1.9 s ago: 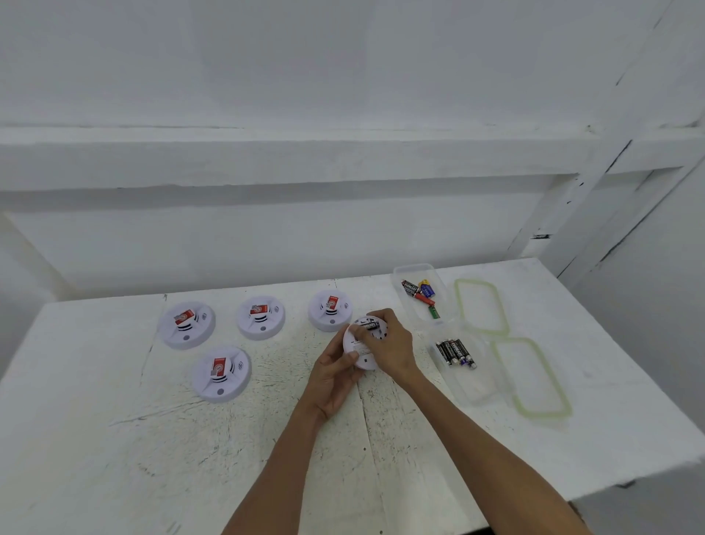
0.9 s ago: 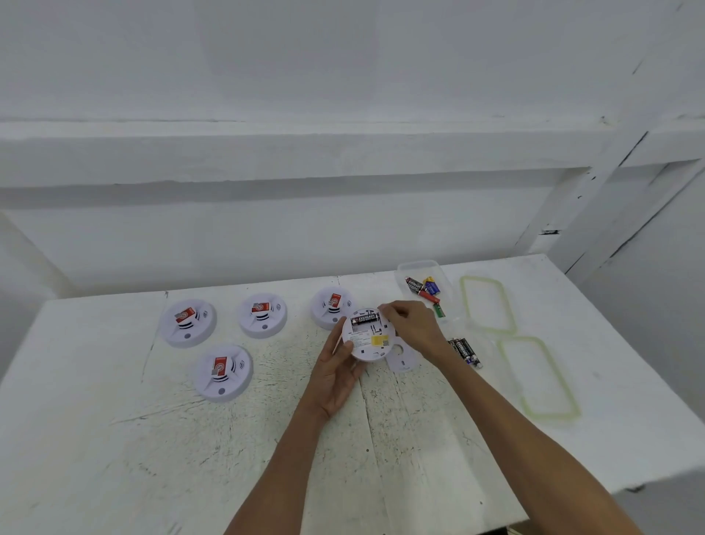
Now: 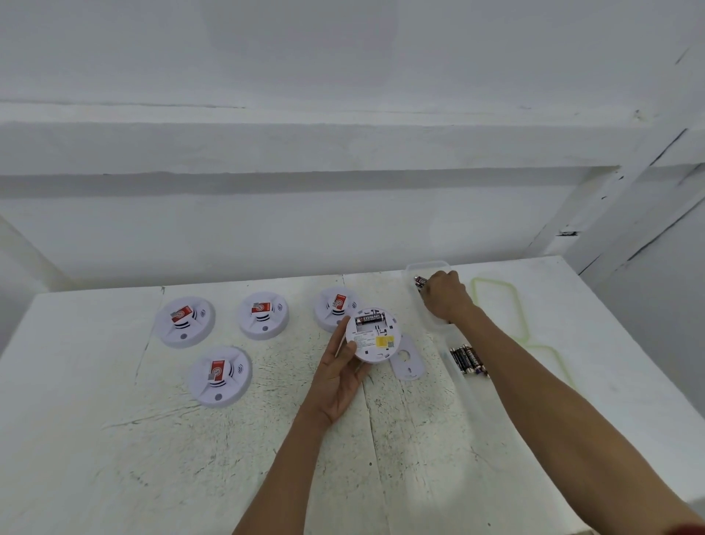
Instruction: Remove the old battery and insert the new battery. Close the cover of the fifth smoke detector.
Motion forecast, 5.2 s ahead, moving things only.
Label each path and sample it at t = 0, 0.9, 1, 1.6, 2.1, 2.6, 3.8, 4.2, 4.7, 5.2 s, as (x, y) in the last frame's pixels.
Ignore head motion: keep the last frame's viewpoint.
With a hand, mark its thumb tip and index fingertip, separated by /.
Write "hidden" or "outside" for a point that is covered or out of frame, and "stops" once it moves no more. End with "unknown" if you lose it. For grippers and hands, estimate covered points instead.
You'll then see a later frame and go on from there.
round white smoke detector: (372, 335) (373, 336) (374, 336) (372, 337) (372, 338) (370, 338) (361, 343) (359, 340) (355, 337) (358, 341)
white detector cover plate: (407, 359) (407, 359) (407, 359) (407, 359) hidden hidden (400, 356) (402, 358) (400, 352) (360, 337)
black AA battery: hidden (416, 297) (403, 298) (376, 323) (373, 329) (370, 328) (355, 335) (354, 333) (349, 328) hidden
left hand: (359, 344)/(356, 321) (357, 347)/(353, 322) (356, 347)/(352, 322) (356, 348)/(352, 322) (357, 350)/(354, 322) (355, 346)/(355, 321) (339, 338)/(349, 323) (334, 343)/(343, 325) (332, 339)/(348, 325) (346, 335)/(354, 325)
right hand: (428, 285)/(433, 292) (407, 294)/(401, 276) (397, 300)/(396, 272) (375, 323)/(384, 323) (391, 318)/(396, 318) (383, 316)/(380, 326) (386, 363)/(404, 343) (386, 368)/(416, 344) (388, 356)/(410, 342) (357, 356)/(372, 316)

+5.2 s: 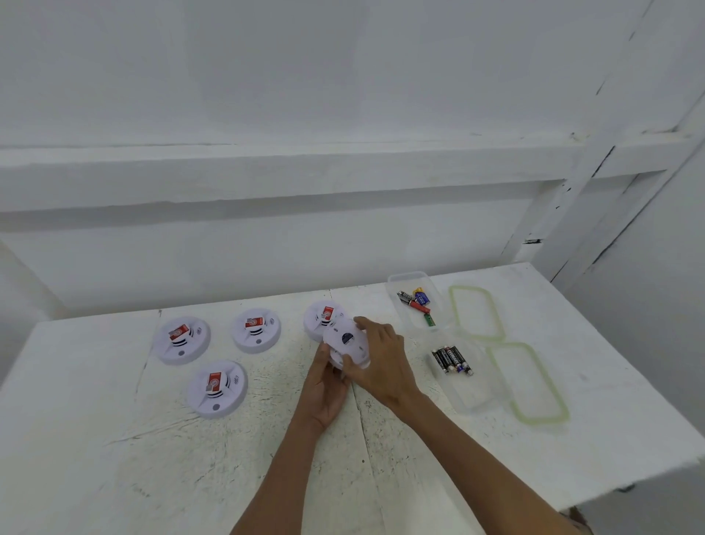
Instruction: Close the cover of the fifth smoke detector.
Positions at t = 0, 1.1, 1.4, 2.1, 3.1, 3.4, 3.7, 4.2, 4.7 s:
round white smoke detector: (346, 346) (361, 354) (362, 355) (360, 357) (359, 355) (366, 351) (377, 353) stops
white detector cover plate: (346, 339) (362, 352) (364, 352) (361, 353) (361, 352) (371, 342) hidden hidden hidden
left hand: (333, 340)/(342, 333) (346, 355)/(345, 338) (348, 353)/(344, 340) (345, 353)/(344, 340) (343, 350)/(346, 338) (348, 367)/(350, 338) (376, 372)/(360, 343) stops
right hand: (344, 358)/(357, 322) (351, 380)/(373, 339) (357, 380)/(378, 347) (354, 380)/(377, 349) (358, 381)/(377, 351) (376, 364)/(378, 353) (394, 357)/(387, 356) (394, 353)/(387, 373) (394, 352)/(385, 375)

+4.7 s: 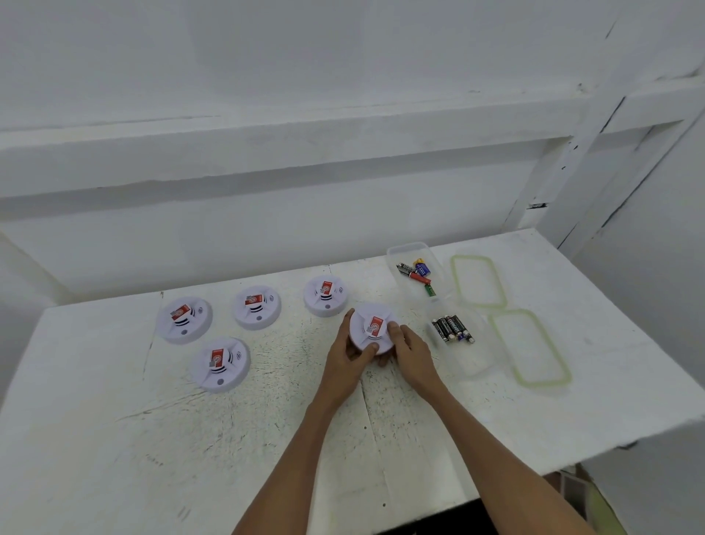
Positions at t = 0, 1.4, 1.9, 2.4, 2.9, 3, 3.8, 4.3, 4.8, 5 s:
round white smoke detector: (373, 329) (374, 330) (374, 330) (374, 331) (374, 330) (374, 330) (373, 330) (373, 331) (356, 331) (332, 336)
left hand: (376, 345)/(356, 315) (354, 335)/(356, 315) (353, 334)/(354, 314) (355, 334)/(355, 315) (354, 334)/(356, 315) (355, 334)/(356, 315) (354, 335)/(353, 315) (356, 334)/(356, 316) (355, 348)/(345, 318) (345, 356)/(324, 326)
right hand: (393, 322)/(386, 346) (393, 325)/(388, 347) (391, 323)/(387, 347) (391, 324)/(388, 349) (390, 323)/(388, 349) (391, 325)/(389, 349) (391, 324)/(391, 350) (392, 325)/(390, 349) (374, 324)/(377, 331) (348, 330)/(356, 335)

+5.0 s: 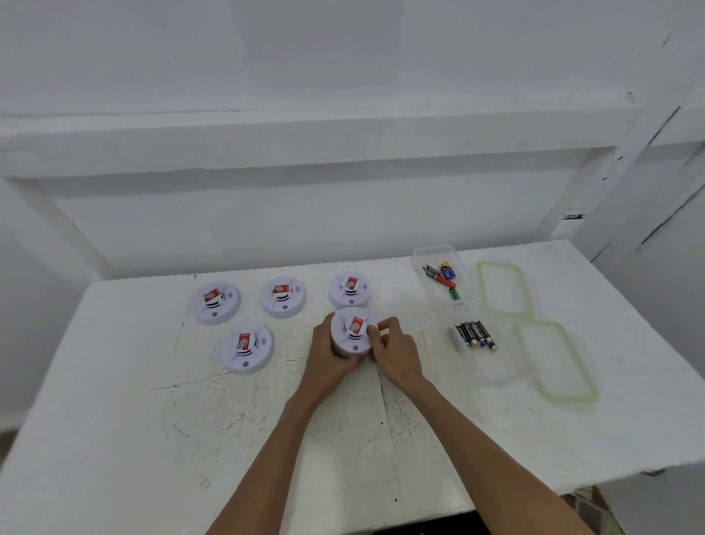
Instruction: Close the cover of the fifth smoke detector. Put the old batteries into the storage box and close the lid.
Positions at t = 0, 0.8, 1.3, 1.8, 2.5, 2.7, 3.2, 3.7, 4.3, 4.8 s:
smaller clear lid with green rim: (504, 289) (504, 289) (504, 289) (503, 288) (458, 268) (459, 270) (443, 271) (443, 264) (443, 261) (447, 267)
left hand: (365, 351)/(346, 320) (358, 357)/(324, 323) (419, 299)/(415, 285) (447, 300)/(432, 283) (426, 264)/(428, 270) (429, 270)/(414, 273) (428, 286)/(425, 283) (431, 274)/(409, 267) (429, 274)/(407, 264) (429, 286)/(423, 278)
right hand: (370, 326)/(378, 332) (366, 322)/(373, 323) (455, 271)/(454, 277) (501, 301)/(538, 282) (441, 277)/(445, 254) (440, 280)/(441, 257) (460, 270)/(468, 272) (461, 265)/(465, 270) (460, 261)/(472, 255) (466, 273)/(469, 275)

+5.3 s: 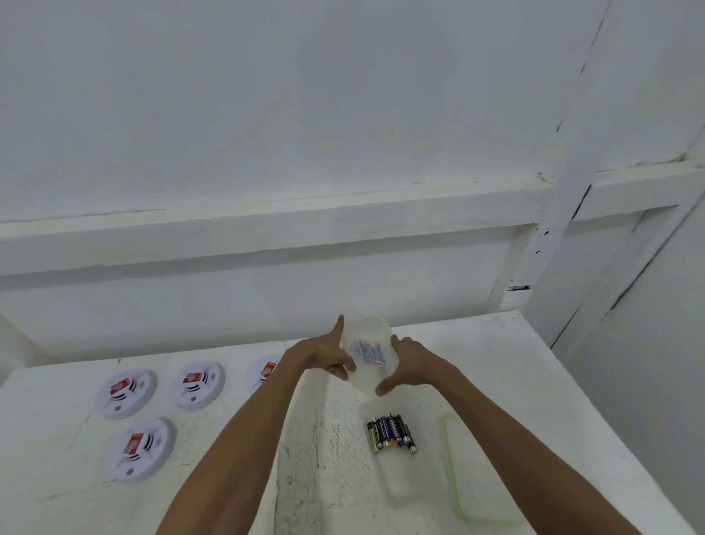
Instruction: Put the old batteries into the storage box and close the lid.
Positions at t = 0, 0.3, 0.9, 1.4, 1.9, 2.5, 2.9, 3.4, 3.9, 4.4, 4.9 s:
larger clear lid with green rim: (483, 469) (483, 469) (483, 469) (483, 469) (472, 445) (399, 466) (399, 461) stops
left hand: (353, 370)/(337, 314) (358, 358)/(350, 319) (365, 347)/(351, 329) (363, 393)/(351, 404) (369, 424)/(366, 421) (364, 411)/(369, 423) (375, 428)/(369, 421) (370, 420)/(357, 437) (367, 425)/(363, 436) (373, 430)/(357, 440) (374, 439)/(362, 408)
right hand: (375, 394)/(387, 353) (377, 391)/(393, 355) (377, 390)/(392, 354) (457, 434)/(478, 389) (461, 426)/(482, 403) (382, 408)/(391, 404) (396, 431)/(427, 421) (394, 423)/(421, 423) (407, 417)/(423, 419) (407, 426)/(425, 429) (392, 453)/(409, 410)

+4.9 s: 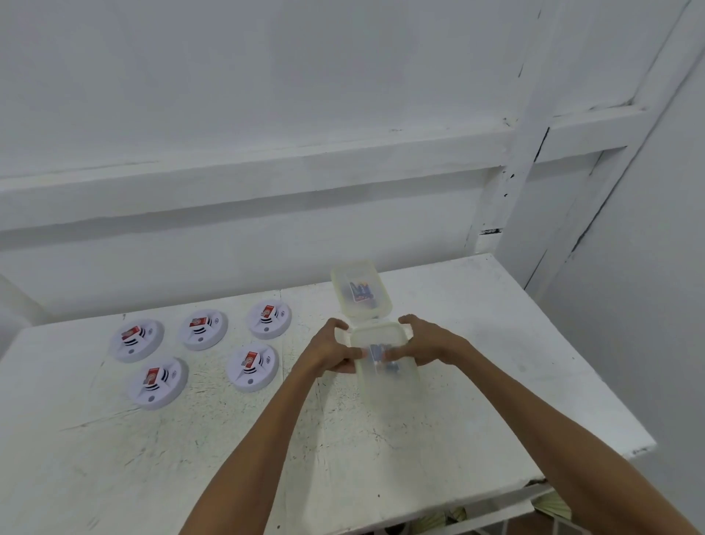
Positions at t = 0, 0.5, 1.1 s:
left hand: (366, 355)/(354, 333) (365, 356)/(366, 335) (353, 302)/(349, 321)
right hand: (382, 359)/(395, 330) (401, 420)/(397, 331) (389, 425)/(392, 333)

